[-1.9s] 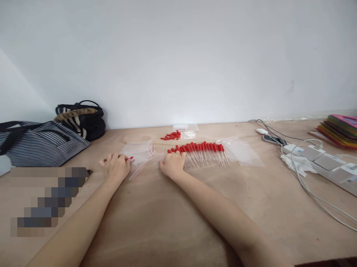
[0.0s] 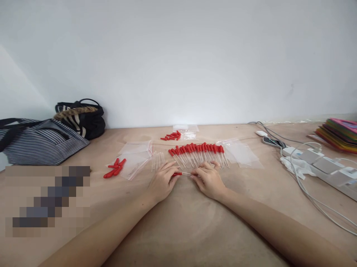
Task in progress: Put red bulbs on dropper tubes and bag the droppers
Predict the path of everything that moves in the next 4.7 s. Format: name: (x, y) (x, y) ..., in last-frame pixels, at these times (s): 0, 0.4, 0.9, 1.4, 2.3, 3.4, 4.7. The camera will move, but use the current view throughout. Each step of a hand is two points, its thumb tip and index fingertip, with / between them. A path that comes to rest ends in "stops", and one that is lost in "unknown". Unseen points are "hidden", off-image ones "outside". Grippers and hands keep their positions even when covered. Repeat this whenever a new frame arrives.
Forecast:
red rubber bulb: (177, 174) (176, 174) (177, 177) (176, 179) (177, 177) (185, 157) (170, 152)
clear dropper tube: (188, 174) (187, 177) (187, 178) (187, 180) (187, 177) (194, 165) hidden
left hand: (178, 175)/(181, 176) (179, 175)/(180, 176) (179, 176)/(179, 178) (180, 179)/(181, 177) (180, 178)/(180, 178) (175, 176)/(172, 165) (116, 171)/(115, 171)
right hand: (194, 175)/(192, 177) (190, 181)/(189, 181) (191, 181)/(189, 183) (192, 180)/(188, 182) (191, 176)/(189, 177) (198, 168)/(196, 169) (165, 161)/(168, 161)

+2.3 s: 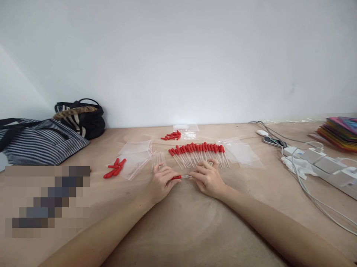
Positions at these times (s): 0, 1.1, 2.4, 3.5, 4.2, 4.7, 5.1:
red rubber bulb: (177, 177) (185, 157) (170, 152) stops
clear dropper tube: (187, 177) (194, 165) hidden (177, 161) stops
red rubber bulb: hidden hidden (115, 170) (179, 177) stops
clear dropper tube: hidden hidden hidden (197, 176) (193, 174) (190, 173) (188, 176)
left hand: (180, 178)/(180, 178) (175, 176)/(172, 165) (116, 171)/(115, 171) (181, 178)/(184, 174) (180, 173)/(184, 174) (180, 174)/(184, 174) (182, 175)/(183, 177)
right hand: (192, 176)/(189, 177) (198, 168)/(196, 169) (165, 161)/(168, 161) (205, 178)/(208, 179) (198, 173)/(197, 175) (194, 174)/(190, 174) (192, 178)/(188, 177)

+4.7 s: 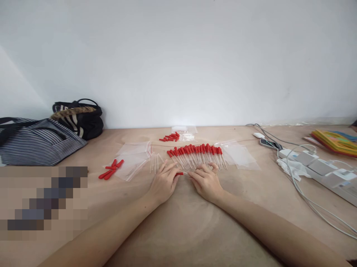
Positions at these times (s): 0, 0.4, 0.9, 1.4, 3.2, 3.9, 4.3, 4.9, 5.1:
red rubber bulb: (180, 174) (178, 176) (178, 181) (177, 178) (167, 151) stops
clear dropper tube: (189, 174) (186, 177) (186, 181) (188, 177) hidden hidden (170, 162) stops
red rubber bulb: hidden hidden hidden hidden hidden (119, 164) (142, 160) (177, 179) (178, 179)
clear dropper tube: hidden hidden hidden hidden hidden (158, 165) (182, 172) (193, 177) (193, 177)
left hand: (178, 175)/(182, 175) (180, 176)/(181, 178) (180, 180)/(182, 183) (181, 178)/(181, 177) (131, 166)/(128, 167) (127, 164)/(118, 163) (142, 162)/(140, 163) (179, 180)/(183, 179) (181, 179)/(183, 180)
right hand: (192, 176)/(188, 176) (190, 180)/(186, 179) (191, 183)/(186, 183) (193, 177)/(191, 177) (169, 163)/(171, 166) (165, 160)/(165, 161) (190, 172)/(191, 175) (196, 180)/(198, 178) (196, 176)/(198, 178)

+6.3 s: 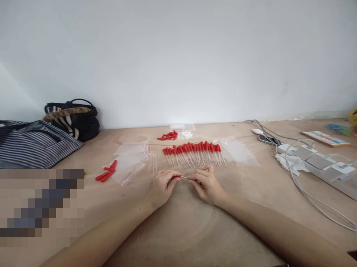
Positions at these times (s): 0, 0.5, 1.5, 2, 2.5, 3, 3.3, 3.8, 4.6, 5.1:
red rubber bulb: (176, 177) (178, 181) (175, 180) (162, 161) (161, 156) (161, 152) stops
clear dropper tube: (186, 178) (187, 180) (186, 179) (175, 170) (170, 165) (166, 162) stops
bunch of clear dropper tubes: hidden hidden (152, 163) (152, 163) (152, 163) (152, 163) (152, 163) (152, 163) (153, 156) (153, 154)
clear zip bag: (127, 171) (127, 171) (127, 171) (127, 171) (127, 171) (127, 171) (127, 171) (117, 169) (123, 173) (123, 173)
left hand: (180, 177)/(181, 179) (181, 181)/(182, 183) (180, 181)/(179, 180) (167, 162)/(165, 159) unknown
right hand: (191, 180)/(187, 181) (193, 181)/(186, 182) (190, 180)/(186, 182) (186, 180)/(185, 175) (196, 172)/(193, 171) (195, 174)/(191, 174) (195, 175)/(190, 175) (196, 174)/(191, 174) (199, 170)/(196, 172) (199, 170)/(195, 172)

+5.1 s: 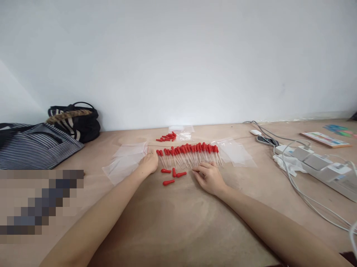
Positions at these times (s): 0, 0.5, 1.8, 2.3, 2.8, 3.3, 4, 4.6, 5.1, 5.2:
red rubber bulb: (168, 182) hidden (169, 182) (164, 176) (171, 179) (171, 178) (174, 177) (172, 178) stops
clear dropper tube: hidden hidden (195, 170) (196, 166) (202, 168) (188, 173) (184, 176) (183, 178) stops
bunch of clear dropper tubes: (152, 156) (196, 164) (187, 175) stops
left hand: (154, 160)/(155, 155) (189, 173)/(193, 172) (171, 185)/(170, 181) (167, 177)/(169, 176) (171, 180)/(176, 179) (173, 179)/(176, 178) (176, 178)/(178, 178) (177, 178)/(179, 179) stops
right hand: (196, 171)/(192, 173) (202, 162)/(201, 165) (202, 175)/(203, 175) (205, 166)/(204, 166) (207, 164)/(207, 166) (194, 175)/(188, 171) (189, 179)/(185, 178) (189, 182)/(182, 180) stops

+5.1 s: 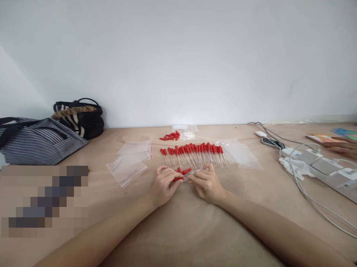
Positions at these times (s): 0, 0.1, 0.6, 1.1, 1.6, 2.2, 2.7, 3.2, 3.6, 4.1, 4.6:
red rubber bulb: (178, 179) (179, 179) (176, 175) (164, 161) (160, 154) stops
red rubber bulb: (173, 172) (173, 172) (173, 172) (173, 172) (173, 172) (171, 172) (180, 181) (179, 179) (179, 179) (179, 179) (178, 182)
clear dropper tube: (187, 179) (188, 179) (187, 175) (179, 172) (162, 168) stops
clear dropper tube: hidden hidden hidden hidden (190, 177) (190, 177) (198, 164) (192, 172) (189, 177) stops
left hand: (182, 178)/(183, 180) (182, 179)/(183, 180) (182, 181)/(180, 170) (175, 161)/(171, 161) (166, 159)/(157, 148) (174, 171)/(173, 171) (182, 184)/(184, 183) (182, 181)/(184, 179) stops
right hand: (192, 180)/(186, 179) (191, 180)/(185, 179) (190, 178)/(185, 176) (188, 180)/(186, 174) (196, 176)/(197, 176) (197, 174)/(199, 174) (205, 168)/(198, 162) (202, 172)/(194, 171) (198, 179)/(191, 176) (198, 180)/(190, 179) (198, 181)/(189, 181)

